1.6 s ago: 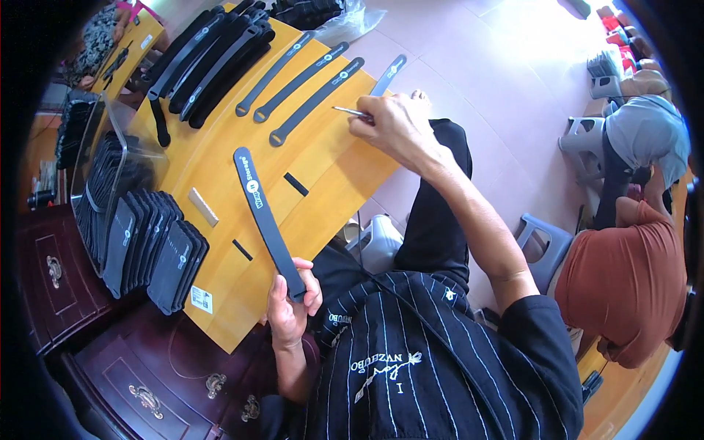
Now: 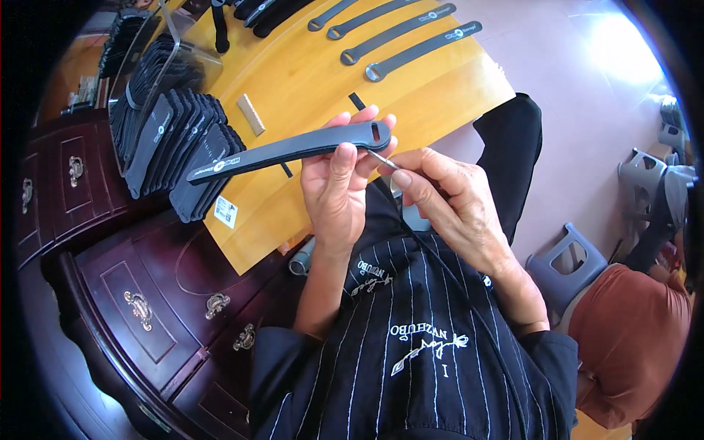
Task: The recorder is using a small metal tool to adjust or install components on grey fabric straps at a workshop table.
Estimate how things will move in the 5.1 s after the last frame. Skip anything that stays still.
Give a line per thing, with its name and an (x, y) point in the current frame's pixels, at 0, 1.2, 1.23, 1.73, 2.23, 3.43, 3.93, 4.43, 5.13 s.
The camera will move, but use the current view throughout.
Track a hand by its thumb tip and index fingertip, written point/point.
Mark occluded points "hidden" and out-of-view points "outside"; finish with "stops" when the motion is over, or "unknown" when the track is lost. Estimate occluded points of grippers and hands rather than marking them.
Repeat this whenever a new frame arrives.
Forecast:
small metal tool: (383, 159) (381, 165) (382, 165) (391, 154) (388, 140) (417, 158) (413, 171) hidden hidden
thin stack of grey straps: (292, 148) (305, 176) (308, 174) (346, 224) (368, 223) (321, 143) (334, 118) (363, 97) (345, 97)
left hand: (346, 145)/(346, 113) (362, 166)/(341, 132) (362, 165)/(342, 132) (383, 162)/(352, 140) (379, 148)/(355, 140) (420, 165)/(408, 137) (402, 159)/(403, 144) (407, 157)/(419, 163) (332, 176)/(374, 208)
right hand: (403, 177)/(401, 168) (401, 181)/(393, 172) (402, 180)/(394, 171) (409, 170)/(393, 161) (411, 150)/(386, 154) (440, 174)/(436, 160) (428, 173)/(423, 153) (435, 132)/(434, 121) (351, 160)/(342, 134)

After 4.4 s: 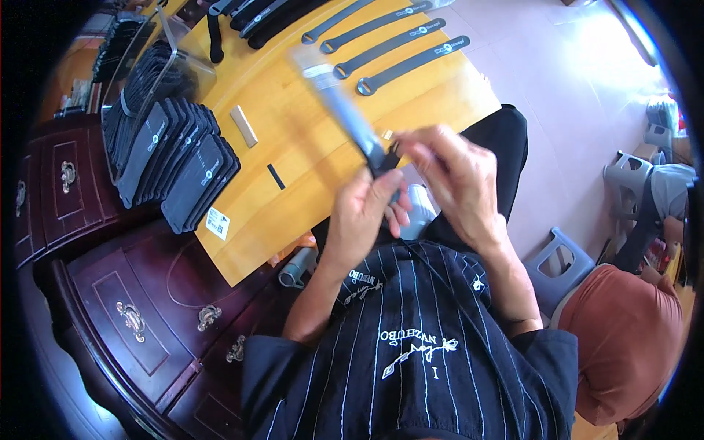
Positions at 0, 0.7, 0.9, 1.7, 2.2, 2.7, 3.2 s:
thin stack of grey straps: (347, 113) (329, 113) (342, 149) (242, 86) (245, 75) (244, 72) (231, 88)
grey strap with slotted end: hidden (346, 154) (359, 114) (601, 171) (560, 183) (459, 172) (371, 188)
left hand: (389, 169)/(401, 174) (318, 188)/(359, 218) (328, 214)/(358, 243) (253, 102)/(269, 110) (246, 86)/(254, 93) (252, 88)/(243, 90) (356, 208)/(338, 177)
right hand: (416, 145)/(414, 134) (336, 173)/(327, 149) (369, 92)/(371, 82) (621, 176)/(617, 175) (603, 182)/(596, 180) (472, 174)/(480, 158) (380, 195)/(380, 179)

